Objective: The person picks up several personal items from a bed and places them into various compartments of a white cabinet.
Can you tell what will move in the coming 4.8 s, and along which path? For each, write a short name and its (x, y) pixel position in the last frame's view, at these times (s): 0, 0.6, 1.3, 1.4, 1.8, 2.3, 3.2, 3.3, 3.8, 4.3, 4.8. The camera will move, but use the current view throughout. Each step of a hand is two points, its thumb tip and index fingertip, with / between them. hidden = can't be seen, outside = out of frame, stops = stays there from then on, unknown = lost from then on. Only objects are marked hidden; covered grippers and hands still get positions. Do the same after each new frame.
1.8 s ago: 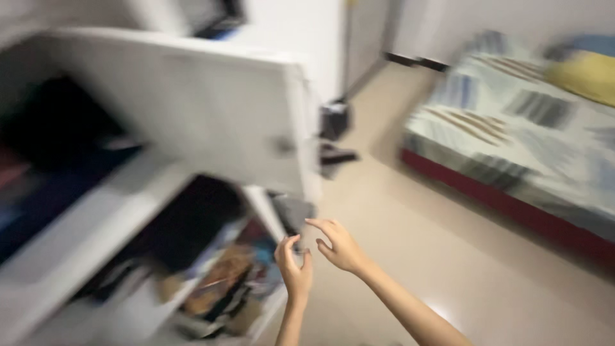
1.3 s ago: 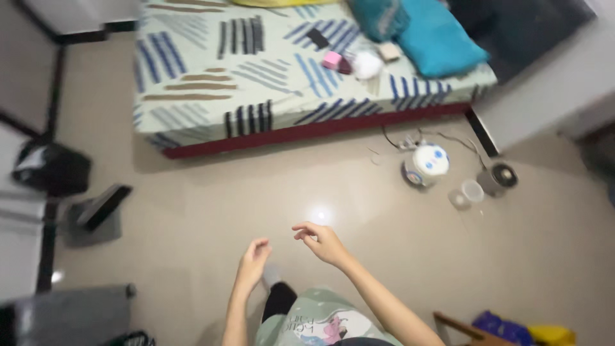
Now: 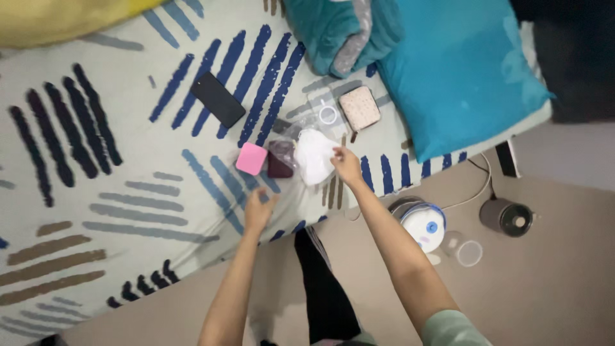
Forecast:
clear plastic bag of white masks: (311, 156) (309, 160) outside outside outside outside outside outside outside hidden hidden
left hand: (277, 198)/(263, 190) (295, 169)/(291, 164) outside outside outside outside outside outside outside outside outside
right hand: (331, 159)/(334, 149) (311, 145)/(309, 137) outside outside outside outside outside outside outside unknown

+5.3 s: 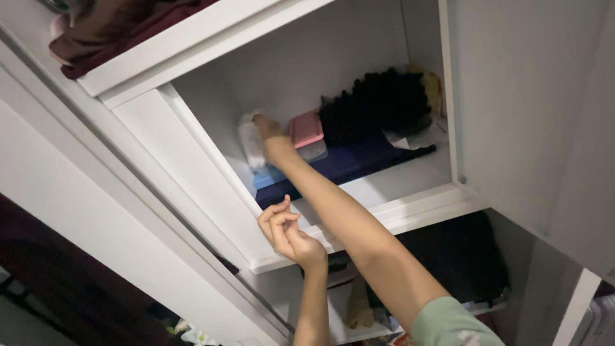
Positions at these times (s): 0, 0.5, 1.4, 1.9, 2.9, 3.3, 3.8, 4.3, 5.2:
clear plastic bag of white masks: (256, 139) (263, 129) outside stops
left hand: (292, 217)/(298, 218) (284, 215)/(291, 218) (348, 322)/(353, 320) outside unknown
right hand: (265, 141)/(255, 117) (266, 151)/(271, 109) outside unknown

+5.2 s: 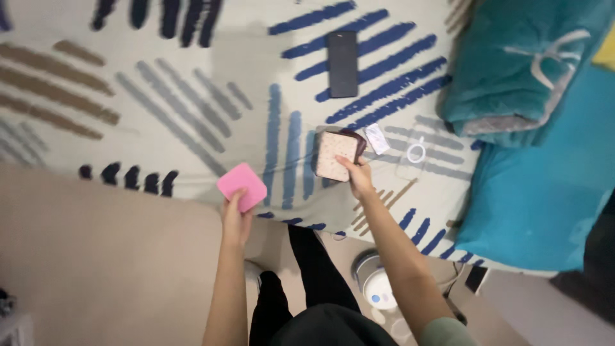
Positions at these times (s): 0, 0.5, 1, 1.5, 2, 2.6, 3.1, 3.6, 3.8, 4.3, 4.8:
pink square box: (242, 186) (98, 330) outside outside outside outside outside outside outside hidden hidden
beige patterned wallet: (337, 156) outside outside outside hidden hidden hidden hidden hidden hidden hidden
maroon zip pouch: (357, 143) (124, 326) outside outside outside outside outside outside outside outside hidden
left hand: (243, 190)/(238, 182) (116, 324)/(112, 308) outside outside outside outside outside outside outside outside unknown
right hand: (339, 160)/(340, 153) outside/(157, 335) outside outside unknown

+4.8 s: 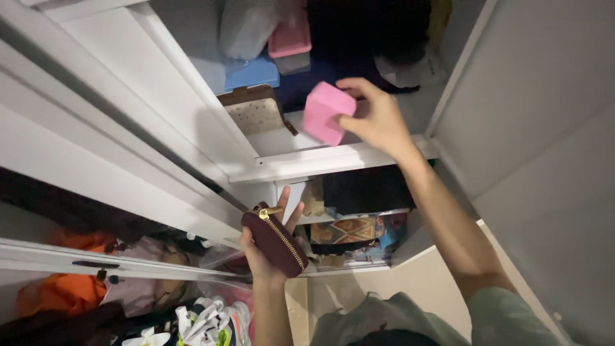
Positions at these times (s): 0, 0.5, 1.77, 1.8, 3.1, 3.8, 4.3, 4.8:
pink square box: (329, 113) (332, 122) (300, 142) (300, 142) (300, 142) (281, 154) (277, 130) (302, 137)
beige patterned wallet: (254, 111) (254, 111) (254, 111) (254, 111) (242, 129) (209, 123) stops
maroon zip pouch: (276, 242) (285, 235) (230, 152) (229, 152) (263, 153) (226, 153) stops
left hand: (244, 227)/(270, 207) (257, 217)/(280, 200) (236, 209)/(251, 188) (237, 208)/(252, 187) (254, 208)/(272, 185) (261, 197)/(261, 179) (262, 108)/(263, 105) (288, 119)/(288, 104)
right hand: (337, 122)/(338, 86) (330, 121)/(326, 102) (251, 161)/(220, 137) (251, 160)/(219, 136) (268, 160)/(250, 100) (281, 140)/(271, 109) (295, 143)/(285, 115) (329, 163)/(313, 144)

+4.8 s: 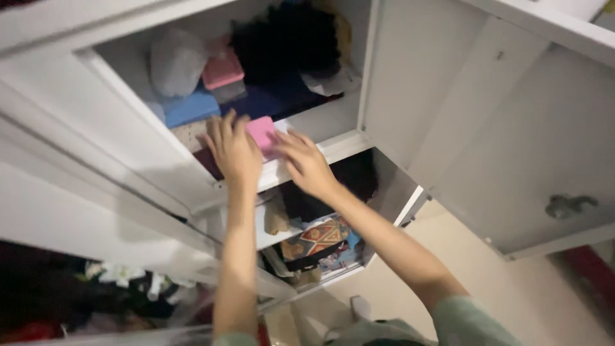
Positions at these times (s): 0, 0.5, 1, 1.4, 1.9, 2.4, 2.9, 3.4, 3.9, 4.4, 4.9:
left hand: (247, 132)/(245, 119) (477, 290)/(488, 286) outside outside outside outside outside outside outside outside outside
right hand: (291, 163)/(275, 148) (525, 295)/(518, 284) outside outside outside outside outside outside outside outside outside

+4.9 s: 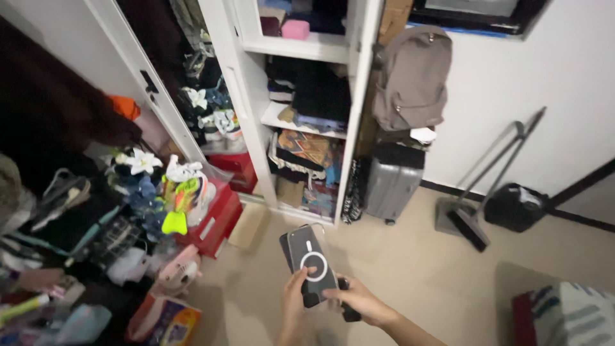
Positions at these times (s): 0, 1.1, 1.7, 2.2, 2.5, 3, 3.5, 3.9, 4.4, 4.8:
black smartphone: (307, 266) (336, 17) (356, 23) (375, 11) (365, 8) (358, 4) (350, 0) stops
clear phone case with white ring: (312, 263) (289, 102) (314, 71) (327, 58) (327, 57) (357, 16) (375, 21) (368, 19) (359, 20) (341, 26)
small black rectangular device: (348, 301) (357, 52) (377, 46) (399, 22) (392, 27) (379, 36) (389, 46) (374, 44) (353, 41) (340, 51)
left hand: (303, 267)/(313, 267) (279, 97)/(287, 102) (305, 65)/(314, 72) (318, 54)/(327, 60) (319, 54)/(328, 61) (323, 13)/(326, 9) (358, 22)/(364, 15) (359, 26)/(361, 17) (348, 13)/(349, 10) (310, 81)/(312, 79)
right hand: (327, 293)/(322, 281) (354, 10)/(353, 20) (377, 19)/(371, 27) (386, 25)/(394, 17) (382, 14)/(388, 8) (375, 15)/(381, 8) (393, 26)/(398, 28) (386, 20)/(397, 18) (348, 45)/(351, 37) (340, 129)/(342, 123)

